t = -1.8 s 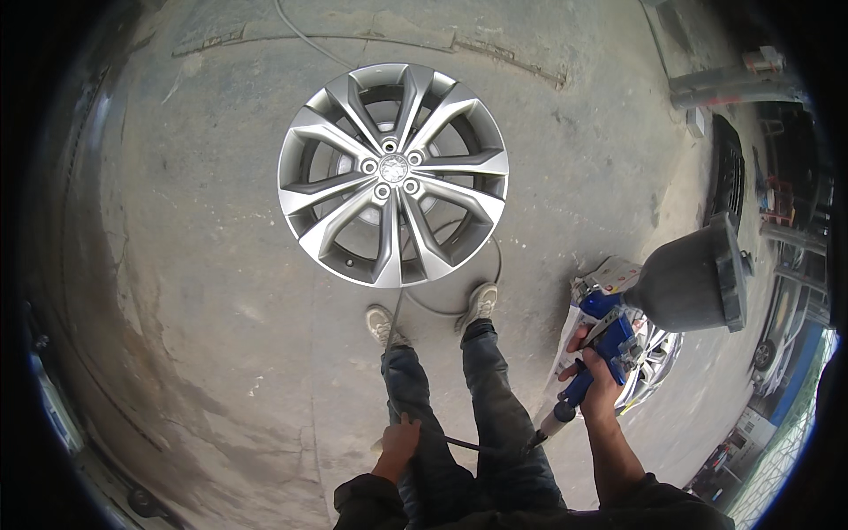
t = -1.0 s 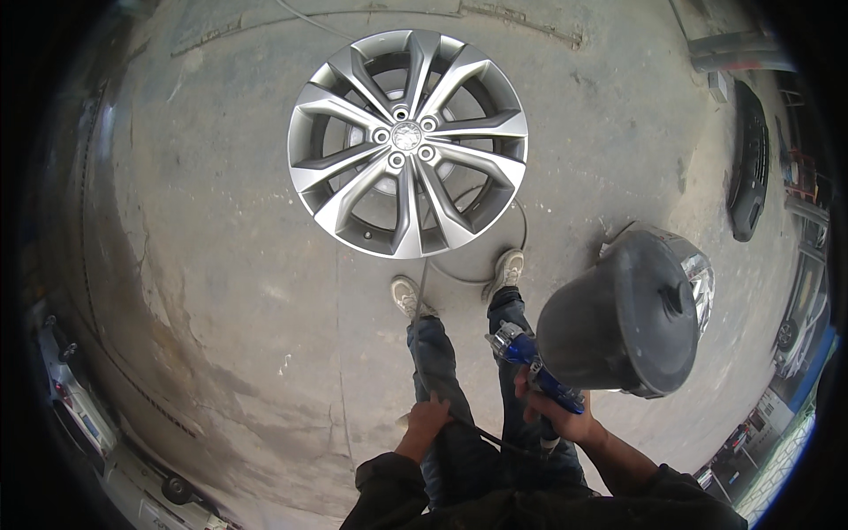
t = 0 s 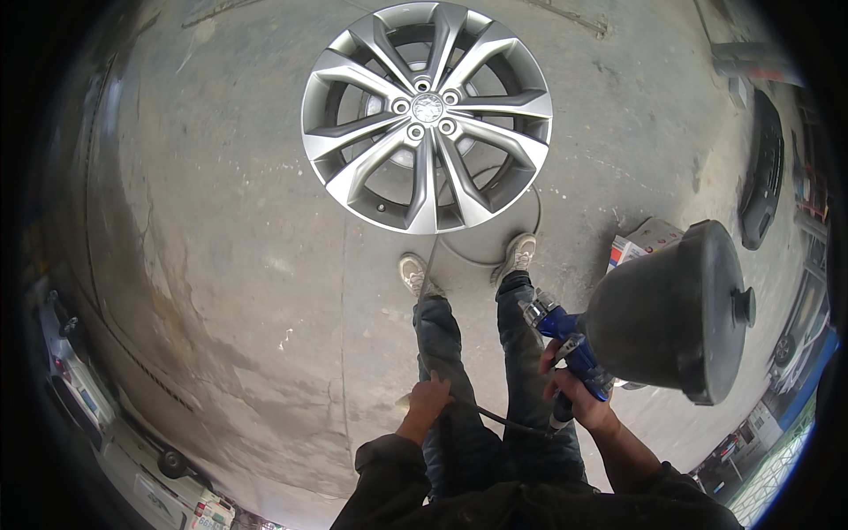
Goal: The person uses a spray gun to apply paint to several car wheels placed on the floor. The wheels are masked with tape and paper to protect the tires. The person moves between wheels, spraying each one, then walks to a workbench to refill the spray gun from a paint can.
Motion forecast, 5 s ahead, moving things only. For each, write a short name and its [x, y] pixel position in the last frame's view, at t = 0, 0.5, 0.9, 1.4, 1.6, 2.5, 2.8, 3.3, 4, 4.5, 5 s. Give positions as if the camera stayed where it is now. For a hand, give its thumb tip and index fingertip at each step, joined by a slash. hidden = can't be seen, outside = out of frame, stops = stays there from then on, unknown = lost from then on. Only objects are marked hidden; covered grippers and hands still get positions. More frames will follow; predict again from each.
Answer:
blue spray gun with gray cup: [596, 344] [583, 219] [421, 102] [413, 97] [440, 125] [640, 265] [709, 172] outside hidden outside hidden
gray air hose: [470, 405] [476, 393] [458, 368] [456, 364] [459, 378] [407, 355] [448, 341] [529, 305] [619, 193] [676, 79] [703, 74]
left hand: [452, 401]/[443, 386] [458, 391]/[445, 378] [438, 377]/[429, 371] [438, 375]/[429, 368] [438, 380]/[429, 372] [426, 390]/[419, 375] [467, 379]/[461, 368] [550, 316]/[549, 312] [646, 176]/[644, 179] [691, 57]/[688, 57] [710, 57]/[707, 57]
right hand: [561, 374]/[555, 348] [566, 256]/[553, 228] [415, 126]/[416, 125] [408, 124]/[406, 124] [432, 156]/[430, 155] [619, 290]/[610, 276] [696, 200]/[685, 178] [636, 9]/outside outside outside unknown

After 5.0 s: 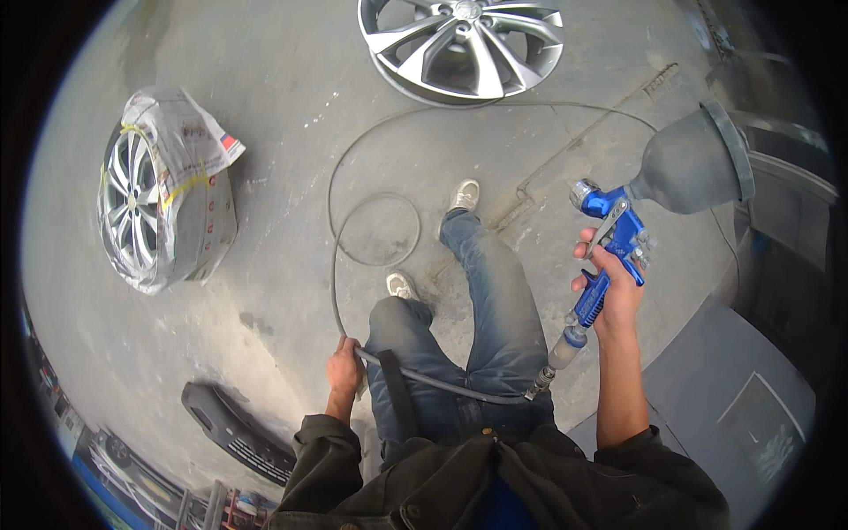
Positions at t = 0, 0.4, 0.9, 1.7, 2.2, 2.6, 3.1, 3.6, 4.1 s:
blue spray gun with gray cup: [623, 223] [628, 182] [681, 94] [605, 41] [609, 49] [649, 69] [652, 67] [641, 68] [644, 67]
gray air hose: [339, 325] [361, 306] [413, 264] [424, 268] [422, 272] [428, 272] [421, 285] [431, 291] [430, 296]
left hand: [357, 351]/[358, 347] [383, 333]/[382, 330] [457, 289]/[453, 285] [463, 293]/[461, 293] [459, 296]/[457, 296] [467, 293]/[465, 293] [462, 304]/[458, 303] [472, 309]/[469, 307] [472, 310]/[469, 310]
right hand: [599, 246]/[598, 224] [612, 202]/[607, 188] [674, 110]/[667, 103] [607, 52]/[594, 53] [610, 62]/[598, 61] [643, 85]/[636, 79] [643, 82]/[637, 75] [634, 83]/[627, 78] [636, 81]/[632, 78]

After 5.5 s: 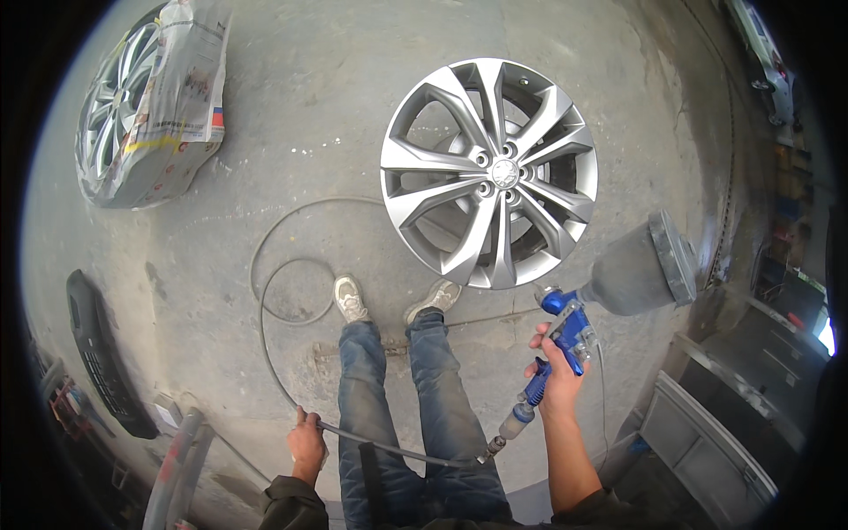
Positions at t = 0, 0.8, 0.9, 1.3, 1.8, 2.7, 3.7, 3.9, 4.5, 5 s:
blue spray gun with gray cup: [572, 315] [554, 346] [548, 324] [468, 215] [505, 268] [480, 368] [587, 403] [596, 425] [309, 316] [100, 131]
gray air hose: [289, 397] [243, 375] [231, 366] [207, 312] [204, 328] [232, 353] [241, 370] [263, 373] [234, 387] [209, 355]
beige cloth: [322, 453] [272, 432] [259, 427] [222, 380] [209, 388] [237, 418] [259, 434] [245, 422] [238, 413] [232, 404]
left hand: [320, 430]/[317, 423] [268, 408]/[266, 399] [255, 402]/[252, 391] [221, 350]/[220, 340] [212, 364]/[214, 356] [243, 394]/[243, 385] [265, 404]/[261, 399] [282, 405]/[279, 401] [257, 417]/[254, 407] [223, 381]/[222, 369]
right hand: [549, 341]/[551, 326] [523, 359]/[529, 349] [513, 339]/[519, 325] [432, 236]/[436, 220] [461, 283]/[469, 271] [450, 394]/[449, 373] [563, 410]/[571, 400] [572, 427]/[581, 415] [288, 367]/[307, 332] [90, 170]/[106, 160]

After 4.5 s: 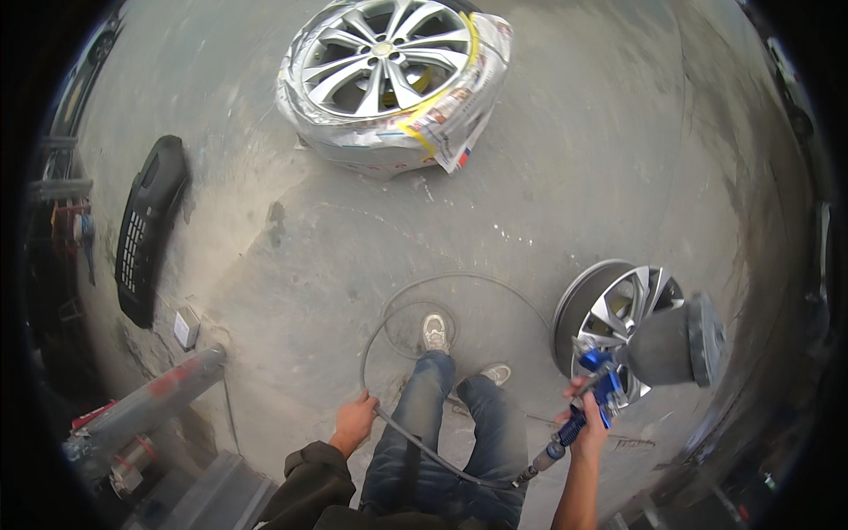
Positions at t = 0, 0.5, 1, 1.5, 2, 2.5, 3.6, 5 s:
blue spray gun with gray cup: [610, 374] [525, 153] [457, 13] outside [327, 5] outside [366, 42] [360, 31]
gray air hose: [363, 380] [355, 344] [371, 281] [355, 258] [317, 248] [308, 256] [315, 237] [307, 252]
beige cloth: [369, 407] [371, 399] [392, 333] [347, 314] [305, 295] [296, 301] hidden hidden
left hand: [377, 414]/[378, 405] [367, 374]/[370, 363] [386, 308]/[388, 290] [365, 279]/[368, 269] [318, 269]/[317, 263] [305, 283]/[308, 272] [306, 260]/[313, 254] [298, 275]/[307, 268]
right hand: [587, 396]/[586, 380] [506, 179]/[504, 176] [446, 32]/[443, 40] [411, 10]/[413, 16] [310, 20]/[315, 23] outside [342, 57]/[344, 57] [340, 52]/[349, 54]

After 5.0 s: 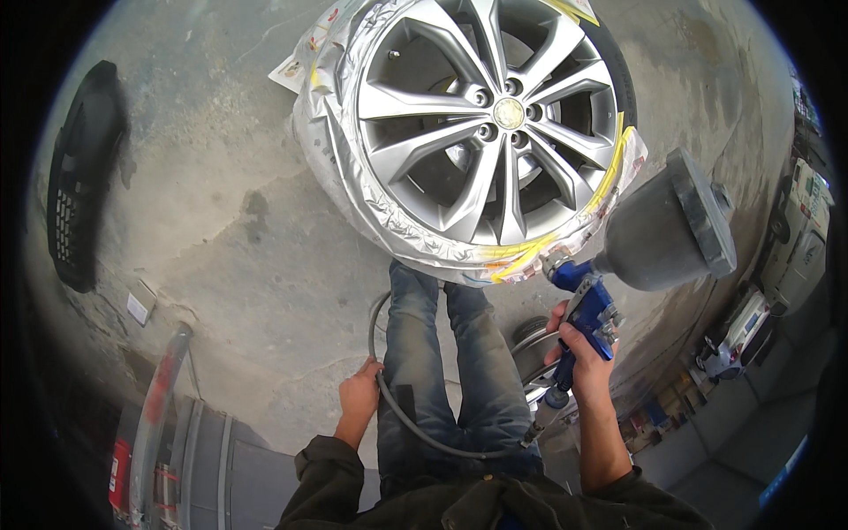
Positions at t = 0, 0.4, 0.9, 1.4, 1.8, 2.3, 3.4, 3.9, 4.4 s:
blue spray gun with gray cup: [592, 294] [572, 273] [652, 308] [603, 353] [648, 357] [617, 383] [604, 348] [573, 312] [568, 232]
gray air hose: [372, 346] [369, 349] [360, 362] [385, 377] [403, 385] [411, 385] [384, 379] [350, 364] [325, 354]
left hand: [374, 378]/[381, 370] [371, 381]/[378, 370] [364, 391]/[368, 381] [387, 400]/[391, 392] [405, 410]/[409, 402] [414, 411]/[415, 401] [388, 404]/[392, 394] [350, 396]/[356, 386] [322, 385]/[326, 376]
right hand: [563, 326]/[560, 306] [547, 310]/[543, 289] [622, 325]/[627, 308] [582, 374]/[583, 356] [627, 370]/[630, 356] [599, 406]/[597, 392] [575, 371]/[574, 348] [533, 348]/[527, 314] [528, 262]/[526, 241]

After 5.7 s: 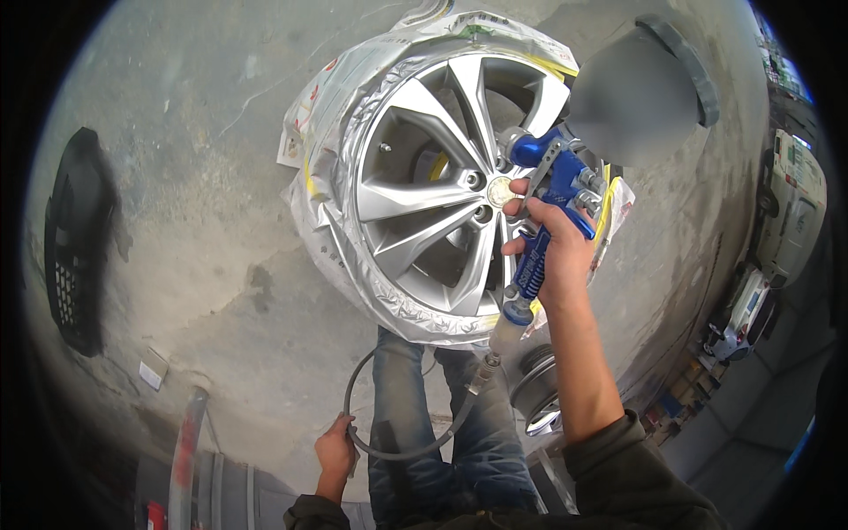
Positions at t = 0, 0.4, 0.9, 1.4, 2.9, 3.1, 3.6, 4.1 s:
blue spray gun with gray cup: [562, 166] [560, 104] [590, 112] [577, 357] outside outside [565, 427] [610, 406]
gray air hose: [348, 400] [354, 395] [365, 393] [366, 424] outside outside [418, 509] [469, 469]
beige cloth: hidden hidden hidden hidden outside outside [372, 490] [493, 444]
left hand: [352, 429]/[351, 420] [360, 426]/[359, 414] [377, 426]/[374, 412] [376, 455]/[377, 444] outside outside [376, 497]/[343, 487] [488, 448]/[475, 432]
right hand: [537, 202]/[526, 177] [537, 138]/[521, 120] [569, 145]/[557, 129] [560, 387]/[551, 368] outside outside [538, 444]/[559, 419] [596, 411]/[605, 397]

